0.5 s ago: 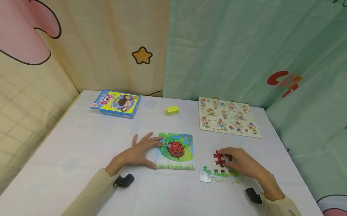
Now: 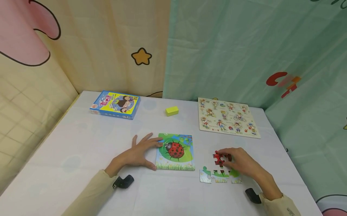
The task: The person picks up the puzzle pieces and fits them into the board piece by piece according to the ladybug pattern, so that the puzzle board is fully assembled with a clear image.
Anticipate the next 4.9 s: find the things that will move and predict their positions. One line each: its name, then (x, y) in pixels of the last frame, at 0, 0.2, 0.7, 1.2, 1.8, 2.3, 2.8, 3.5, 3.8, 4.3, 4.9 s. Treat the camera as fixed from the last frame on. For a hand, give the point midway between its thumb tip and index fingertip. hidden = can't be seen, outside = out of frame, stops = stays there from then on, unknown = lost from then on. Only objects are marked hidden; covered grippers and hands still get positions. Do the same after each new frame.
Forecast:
red ladybug body puzzle piece: (219, 159) (219, 158) (210, 154) (193, 153) (175, 149) stops
right hand: (220, 160) (219, 159) (211, 159) (193, 156) (178, 154) (175, 154) stops

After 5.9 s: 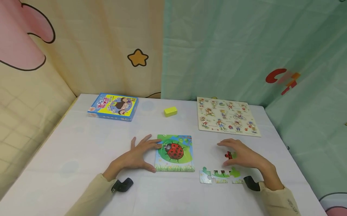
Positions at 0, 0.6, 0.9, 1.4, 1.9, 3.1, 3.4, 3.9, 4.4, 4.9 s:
red and green puzzle piece: (230, 155) (230, 155) (231, 155) (231, 155) (226, 154) (192, 152) (186, 153) (185, 152) stops
right hand: (220, 155) (225, 157) (226, 157) (226, 158) (222, 157) (187, 155) (182, 158) (181, 158) stops

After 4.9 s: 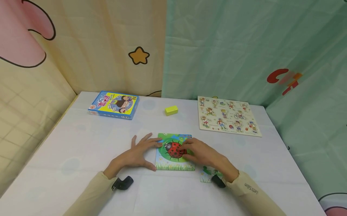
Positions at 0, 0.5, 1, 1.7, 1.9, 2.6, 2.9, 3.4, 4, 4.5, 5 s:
right hand: (180, 155) (178, 155) (186, 155) (184, 154) (184, 154) (185, 154) (185, 153) (185, 153) (185, 149) (184, 150) (183, 152)

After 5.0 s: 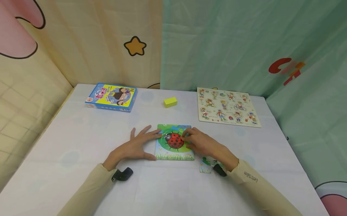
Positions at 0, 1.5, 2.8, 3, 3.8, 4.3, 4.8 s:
pale blue and green corner puzzle piece: (205, 166) (205, 166) (186, 152) (180, 151) (164, 151) stops
right hand: (183, 145) (204, 170) (184, 155) (178, 154) (163, 154) stops

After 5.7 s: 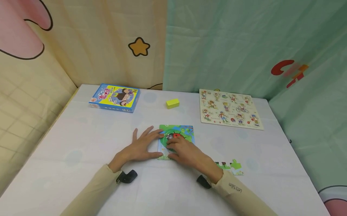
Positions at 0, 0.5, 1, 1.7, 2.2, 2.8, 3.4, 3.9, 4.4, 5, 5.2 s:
green puzzle piece with black ladybug legs: (223, 166) (223, 166) (223, 166) (222, 168) (216, 162) (198, 156) (181, 152) (177, 152) stops
right hand: (166, 153) (185, 159) (212, 169) (217, 170) (212, 164) (193, 158) (178, 155) (173, 156) stops

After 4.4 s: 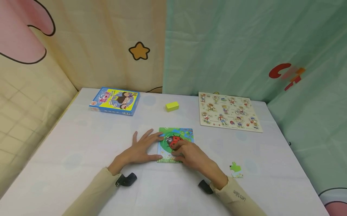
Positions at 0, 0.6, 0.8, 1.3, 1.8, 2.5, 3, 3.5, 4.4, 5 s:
light green and white corner puzzle piece: (236, 170) (236, 170) (236, 170) (236, 170) (236, 170) (236, 171) (236, 170) (235, 169) (196, 153) (189, 153)
right hand: (172, 158) (172, 159) (173, 159) (196, 154) (229, 161) (234, 171) (234, 171) (232, 169) (193, 156) (185, 157)

